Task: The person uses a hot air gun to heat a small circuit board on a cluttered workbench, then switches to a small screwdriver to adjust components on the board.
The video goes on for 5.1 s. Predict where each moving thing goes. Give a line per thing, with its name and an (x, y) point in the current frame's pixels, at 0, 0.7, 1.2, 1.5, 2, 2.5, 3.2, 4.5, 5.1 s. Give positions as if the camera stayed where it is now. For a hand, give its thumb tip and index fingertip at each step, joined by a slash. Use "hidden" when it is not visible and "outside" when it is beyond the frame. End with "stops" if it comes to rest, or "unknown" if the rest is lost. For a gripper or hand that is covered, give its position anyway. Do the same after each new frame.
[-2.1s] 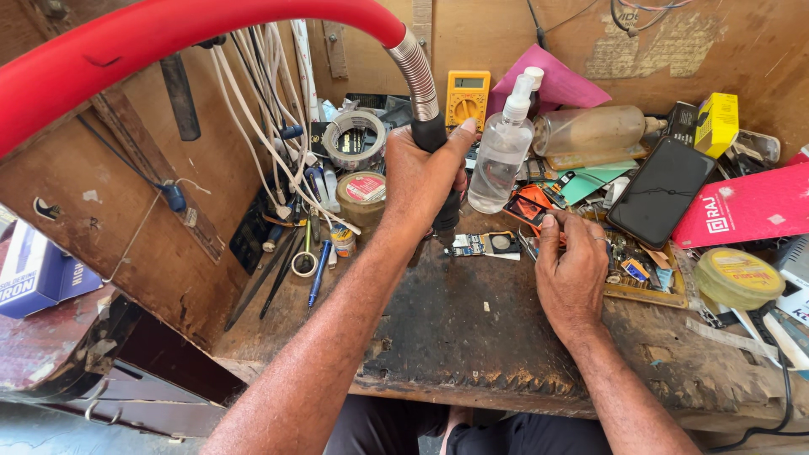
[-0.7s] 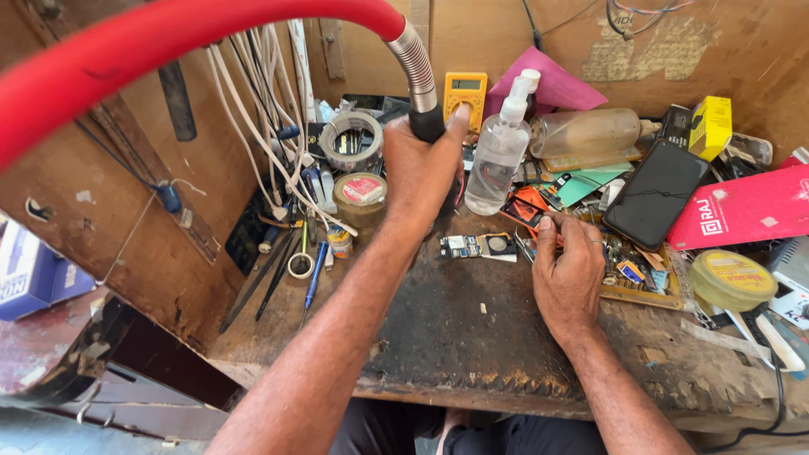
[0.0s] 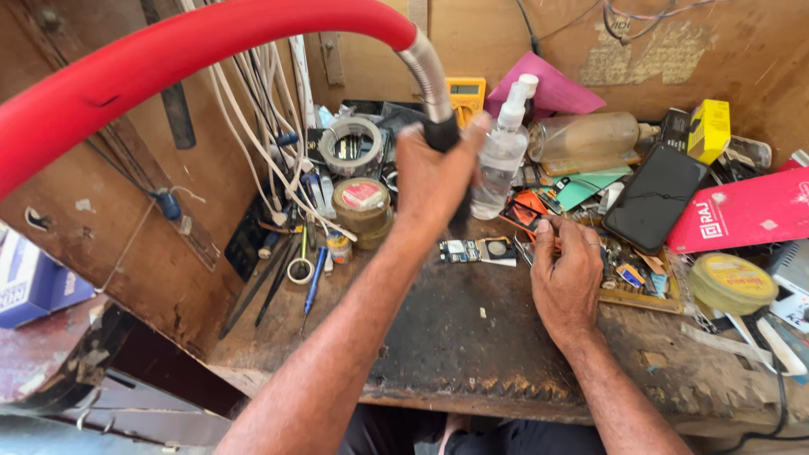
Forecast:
hot air gun with black handle and red hose: (441, 134) (437, 147) (429, 138) (419, 138) (431, 141) (452, 148) (409, 147) stops
left hand: (477, 125)/(468, 164) (485, 134)/(479, 170) (466, 121)/(470, 152) (460, 118)/(459, 156) (464, 127)/(465, 155) (490, 131)/(481, 170) (447, 129)/(448, 166) (440, 129)/(440, 165) (448, 132)/(446, 170)

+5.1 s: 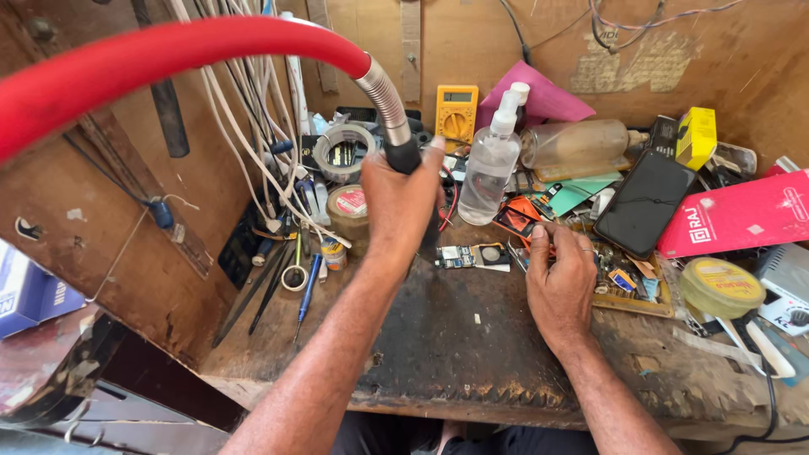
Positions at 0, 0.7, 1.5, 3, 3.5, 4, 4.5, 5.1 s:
hot air gun with black handle and red hose: (403, 157) (402, 158) (453, 157) (438, 157) (402, 152) (405, 163) stops
left hand: (444, 140)/(443, 178) (443, 142)/(440, 181) (496, 145)/(492, 176) (477, 137)/(477, 167) (440, 133)/(443, 150) (444, 148)/(439, 180) stops

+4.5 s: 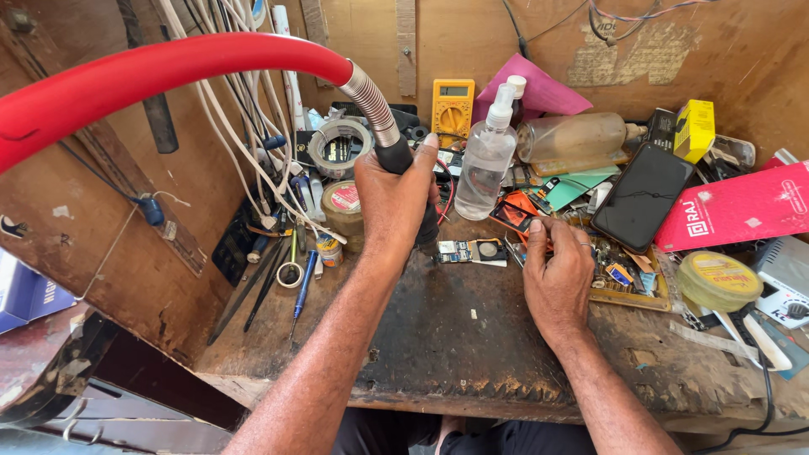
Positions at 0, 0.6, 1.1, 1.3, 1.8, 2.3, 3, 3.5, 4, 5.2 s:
hot air gun with black handle and red hose: (394, 155) (395, 156) (394, 156) (396, 159) (397, 156) (402, 152) (419, 148) (433, 149) (436, 151) (387, 157)
left hand: (433, 140)/(430, 175) (434, 138)/(429, 172) (434, 140)/(431, 174) (434, 142)/(429, 175) (434, 137)/(432, 171) (443, 133)/(441, 173) (452, 128)/(454, 165) (468, 128)/(468, 165) (471, 130)/(470, 158) (430, 133)/(430, 171)

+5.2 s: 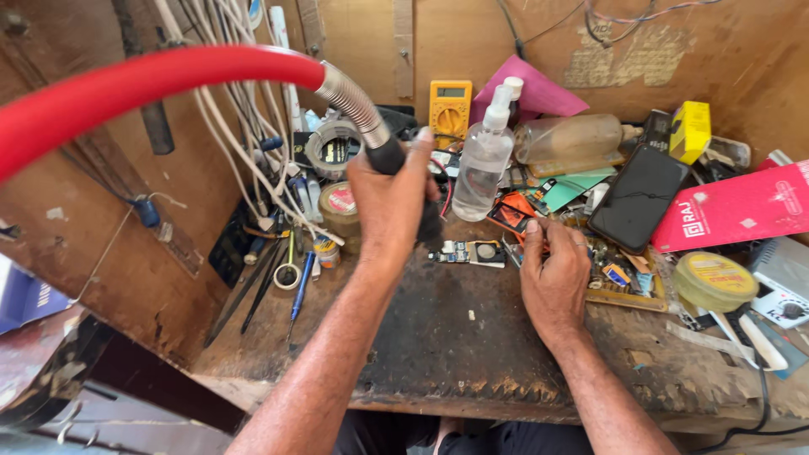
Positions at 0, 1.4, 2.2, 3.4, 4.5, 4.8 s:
hot air gun with black handle and red hose: (386, 157) (377, 161) (383, 150) (398, 157) (410, 159) (404, 155)
left hand: (428, 133)/(428, 170) (414, 137)/(418, 171) (421, 129)/(424, 164) (440, 136)/(432, 168) (451, 140)/(446, 177) (440, 129)/(443, 168)

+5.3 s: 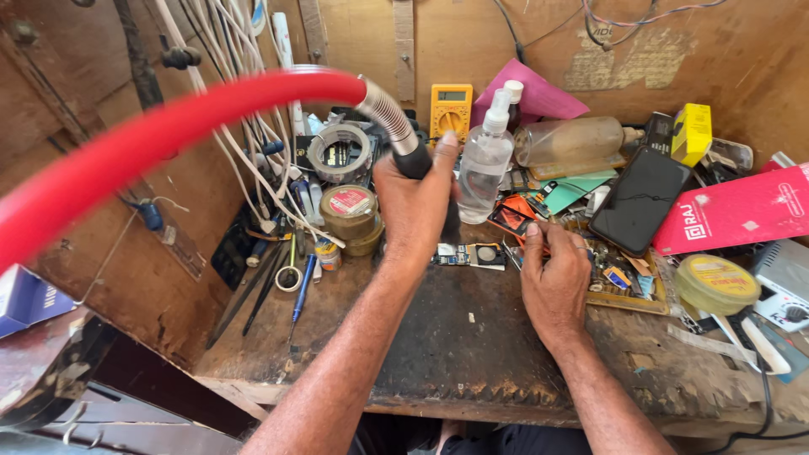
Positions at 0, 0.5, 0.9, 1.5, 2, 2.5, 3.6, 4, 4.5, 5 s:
hot air gun with black handle and red hose: (413, 162) (407, 159) (395, 162) (397, 164) (396, 164) (407, 165) (397, 164) (397, 163) (395, 168) (390, 165)
left hand: (449, 139)/(449, 177) (441, 138)/(442, 180) (437, 140)/(435, 175) (430, 139)/(432, 175) (432, 142)/(433, 178) (442, 143)/(441, 179) (432, 139)/(435, 176) stops

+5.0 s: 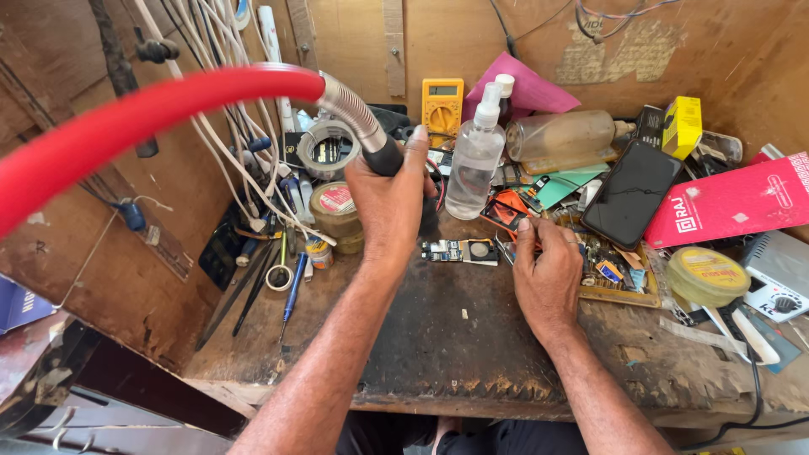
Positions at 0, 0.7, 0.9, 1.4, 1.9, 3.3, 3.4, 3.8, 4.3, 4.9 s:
left hand: (425, 132)/(423, 168) (418, 135)/(417, 168) (409, 127)/(413, 166) (416, 137)/(411, 168) (419, 140)/(418, 173) (422, 139)/(423, 169) (419, 136)/(419, 169) (426, 133)/(419, 169) stops

